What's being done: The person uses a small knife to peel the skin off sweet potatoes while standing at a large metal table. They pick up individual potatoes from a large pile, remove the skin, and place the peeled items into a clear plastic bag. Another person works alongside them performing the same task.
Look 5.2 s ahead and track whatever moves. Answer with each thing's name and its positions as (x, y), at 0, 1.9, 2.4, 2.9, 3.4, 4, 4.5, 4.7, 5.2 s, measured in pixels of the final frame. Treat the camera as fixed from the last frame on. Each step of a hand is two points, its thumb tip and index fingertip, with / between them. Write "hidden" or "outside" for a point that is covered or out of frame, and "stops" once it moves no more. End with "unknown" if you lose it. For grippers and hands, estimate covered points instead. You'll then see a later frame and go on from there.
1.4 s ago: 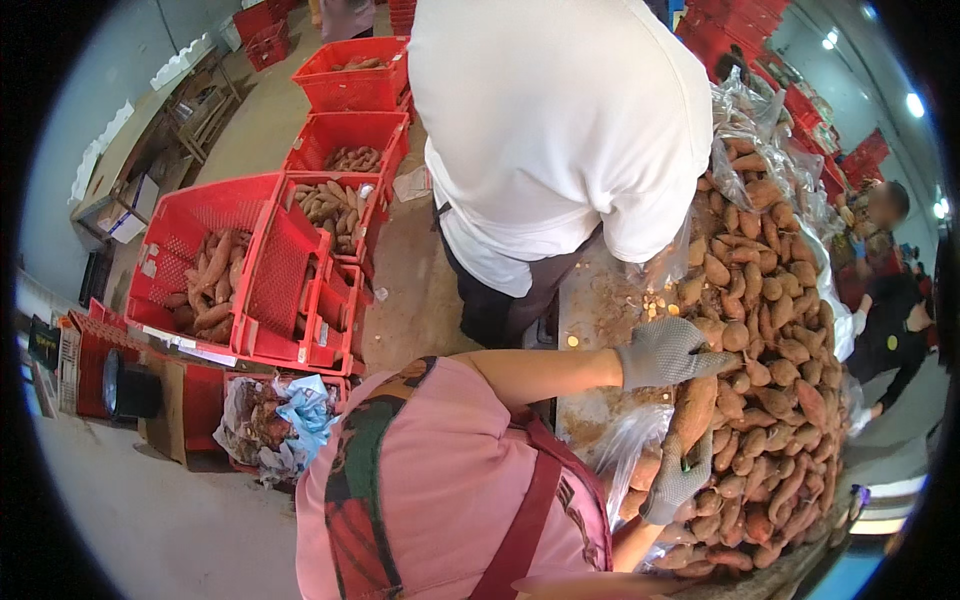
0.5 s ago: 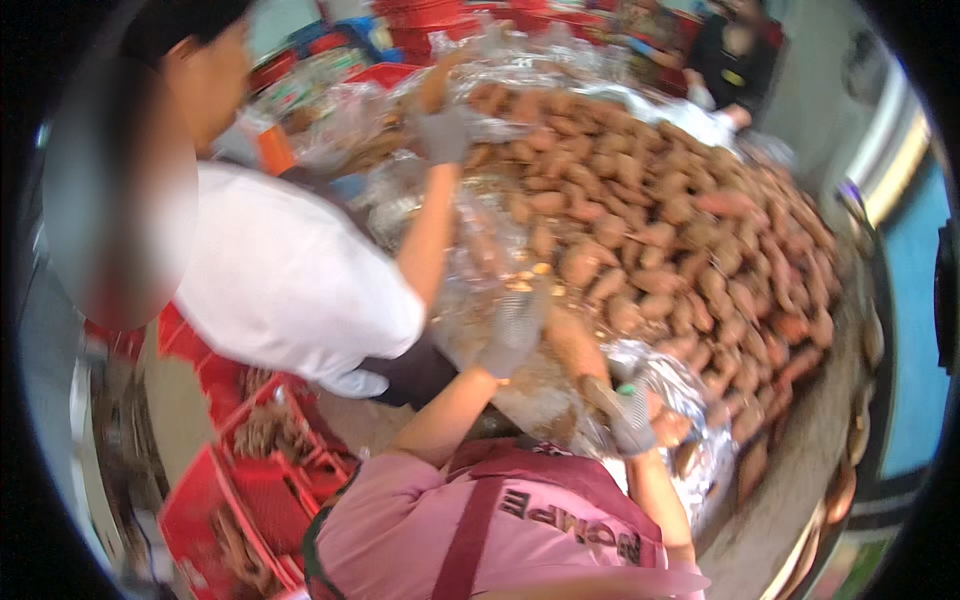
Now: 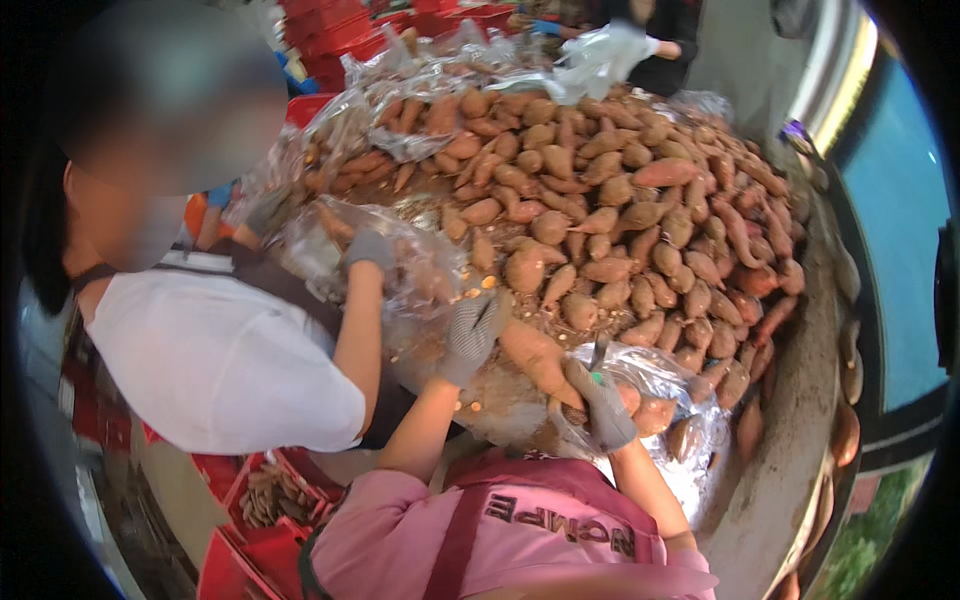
small green-handled knife: (598, 360) hidden (598, 344) (575, 349) (568, 337) (583, 342) (587, 337) (604, 329) (603, 321)
long tapered sweet potato: (538, 357) (565, 323) (542, 324) (519, 323) (515, 325) (529, 322) (537, 330) (555, 332) (529, 332)
left hand: (498, 298)/(502, 311) (504, 297)/(496, 281) (539, 312)/(524, 294) (533, 308)/(513, 284) (502, 300)/(494, 284) (549, 327)/(514, 268) (504, 308)/(498, 277) (526, 333)/(545, 293) (540, 364)/(525, 327)
right hand: (561, 377)/(560, 382) (599, 337)/(567, 333) (565, 345)/(562, 331) (550, 355)/(554, 328) (541, 348)/(537, 343) (566, 340)/(546, 333) (576, 341)/(551, 345) (586, 334)/(571, 343) (585, 352)/(585, 332)

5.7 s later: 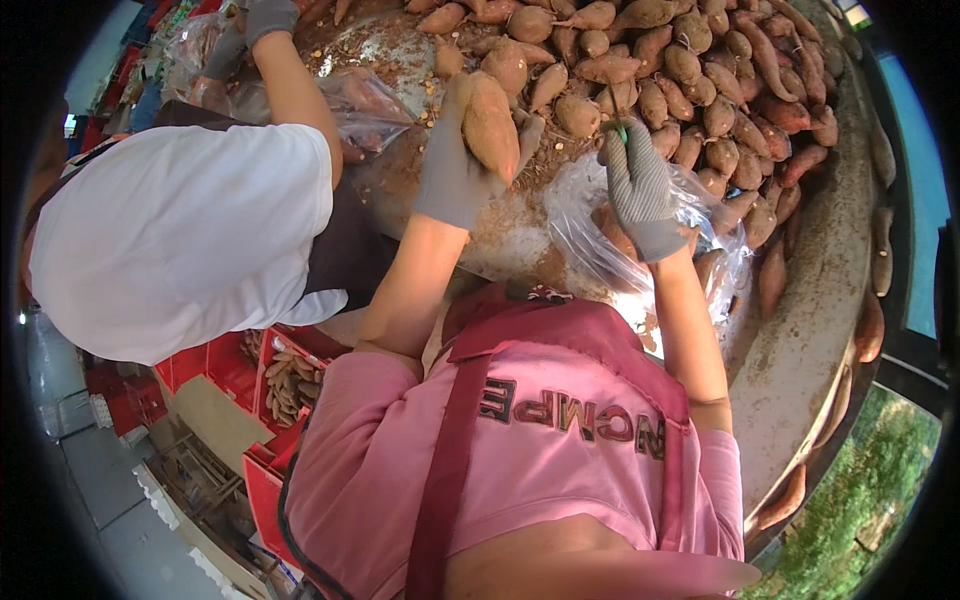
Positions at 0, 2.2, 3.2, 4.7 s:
small green-handled knife: (618, 120) (783, 305) (757, 305) (657, 118)
long tapered sweet potato: (490, 126) (686, 282) (669, 250) hidden
large plump sweet potato: (506, 67) (506, 67) (506, 67) (603, 122)
clear plastic bag: (638, 243) (658, 240) (634, 265) (637, 259)
left hand: (457, 86)/(499, 95) (711, 282)/(697, 245) (562, 154)/(570, 166) (565, 84)/(567, 81)
right hand: (609, 141)/(612, 130) (779, 286)/(763, 294) (744, 296)/(739, 300) (592, 137)/(622, 89)

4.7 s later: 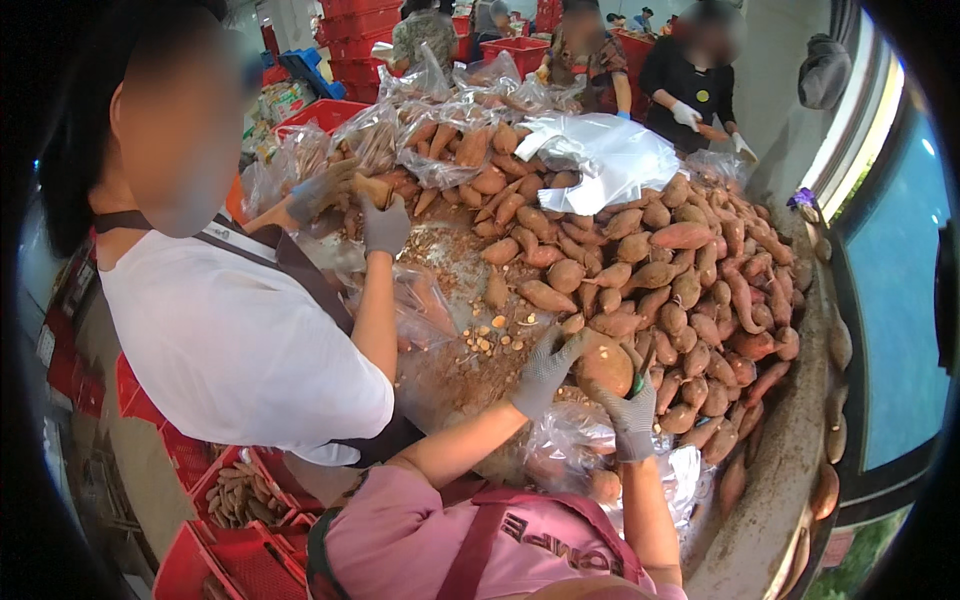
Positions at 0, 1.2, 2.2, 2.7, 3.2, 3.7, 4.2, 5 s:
small green-handled knife: (643, 369) (628, 382) (650, 376) (649, 389) (642, 374) (637, 386) (657, 372) (639, 365)
large plump sweet potato: (603, 367) (589, 384) (600, 375) (602, 374) (585, 379) (565, 371) (545, 357) (590, 375)
left hand: (585, 340)/(585, 336) (560, 359)/(559, 367) (575, 363)/(579, 341) (568, 365)/(579, 342) (596, 418)/(588, 347) (578, 395)/(567, 344) (568, 380)/(549, 332) (571, 382)/(586, 334)
right hand: (595, 382)/(623, 345) (586, 384)/(613, 366) (623, 383)/(612, 376) (594, 402)/(621, 360) (578, 404)/(612, 355) (596, 387)/(604, 375) (608, 377)/(610, 368) (621, 378)/(602, 369)

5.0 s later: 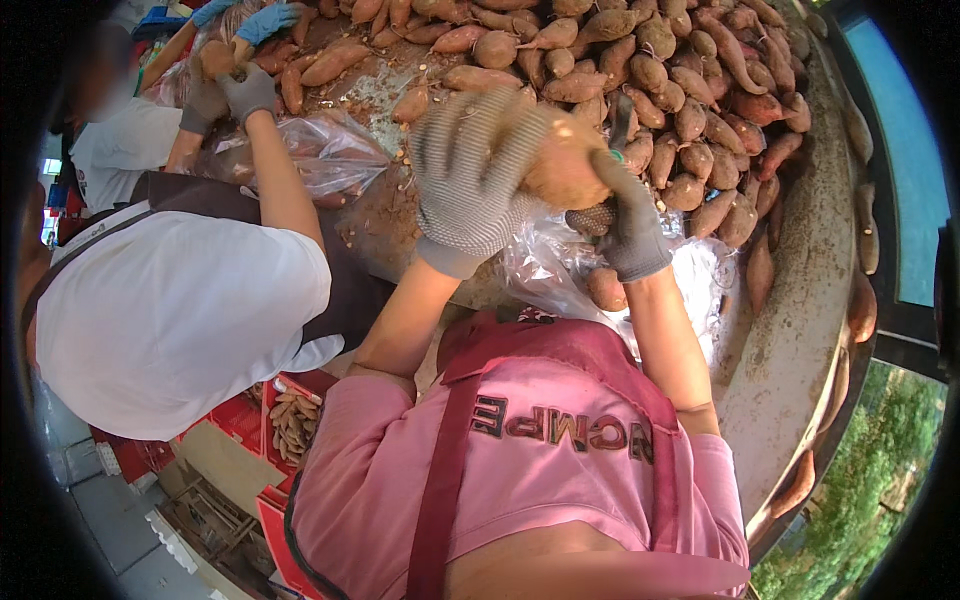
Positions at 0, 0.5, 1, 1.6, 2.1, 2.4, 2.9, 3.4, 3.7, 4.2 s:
small green-handled knife: (619, 135) (617, 151) (546, 163) (539, 153) (571, 123) (561, 127) (557, 137) (591, 129) (763, 308) (752, 355)
large plump sweet potato: (558, 159) (520, 150) (514, 171) (509, 180) (502, 164) (516, 168) (514, 178) (495, 160) (563, 198) (609, 280)
clear plastic bag: (615, 276) (615, 276) (615, 276) (615, 276) (615, 276) (615, 276) (615, 276) (615, 276) (615, 276) (636, 287)
left hand: (530, 176)/(525, 106) (550, 175)/(517, 127) (546, 210)/(502, 141) (534, 219)/(502, 166) (526, 186)/(487, 126) (542, 194)/(485, 125) (556, 211)/(495, 137) (512, 189)/(483, 136) (575, 239)/(584, 190) (605, 275)/(617, 240)
right hand: (598, 157)/(571, 148) (559, 192)/(587, 140) (592, 182)/(573, 148) (577, 156)/(561, 134) (520, 157)/(546, 121) (508, 152)/(531, 141) (509, 157)/(540, 159) (566, 143)/(580, 124) (732, 302)/(779, 255) (715, 361)/(716, 342)

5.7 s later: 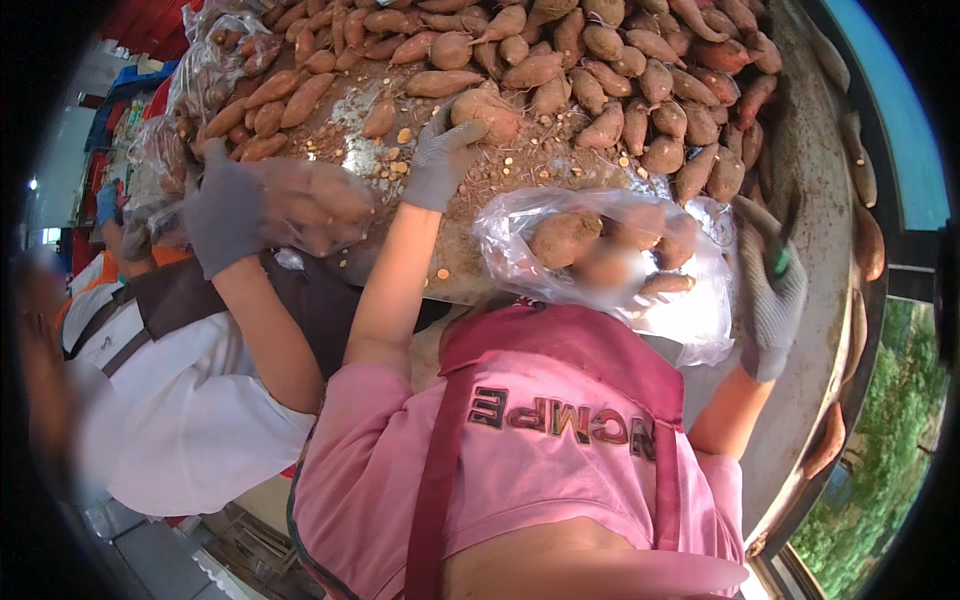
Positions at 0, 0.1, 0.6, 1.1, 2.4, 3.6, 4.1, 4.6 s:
small green-handled knife: (773, 244) (725, 208) (552, 103) (570, 118) (545, 131) (536, 154) (513, 149) (520, 116)
round reddish sweet potato: (486, 115) (484, 116) (477, 139) (493, 151) (490, 165) (484, 172) (473, 183) (459, 165)
left hand: (482, 129)/(477, 92) (471, 132)/(468, 92) (465, 159)/(472, 110) (499, 167)/(484, 120) (528, 193)/(480, 127) (521, 206)/(509, 155) (512, 201)/(496, 173) (499, 190)/(457, 137)
right hand: (741, 235)/(744, 206) (684, 205)/(685, 177) (522, 132)/(526, 107) (537, 127)/(535, 116) (513, 136)/(523, 128) (497, 180)/(501, 136) (488, 150)/(501, 147) (483, 144)/(486, 121)

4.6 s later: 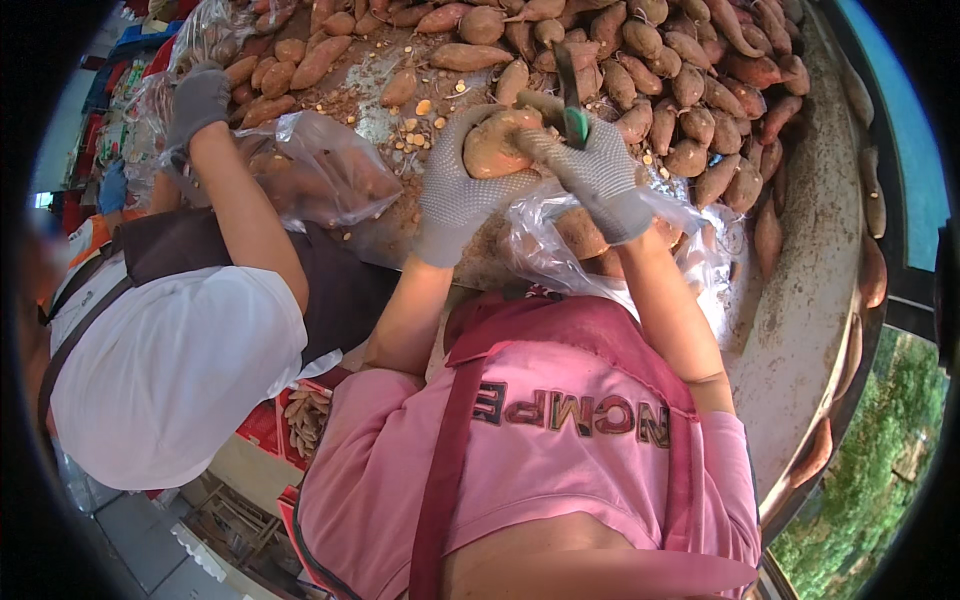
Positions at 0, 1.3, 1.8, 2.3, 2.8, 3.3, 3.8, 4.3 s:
small green-handled knife: (571, 102) (577, 145) (628, 99) (607, 120) (613, 123) (629, 111) (600, 107) (617, 89)
round reddish sweet potato: (501, 144) (524, 145) (490, 127) (506, 135) (510, 116) (525, 129) (514, 145) (471, 130)
left hand: (537, 175)/(498, 115) (570, 176)/(537, 119) (512, 160)/(507, 110) (530, 155)/(517, 109) (541, 136)/(512, 91) (518, 116)/(526, 96) (508, 120)/(524, 103) (417, 77)/(484, 88)
right hand: (532, 125)/(532, 102) (543, 144)/(570, 162) (600, 107)/(612, 93) (542, 124)/(539, 105) (570, 124)/(564, 119) (579, 111)/(557, 127) (564, 112)/(559, 143) (591, 113)/(585, 119)

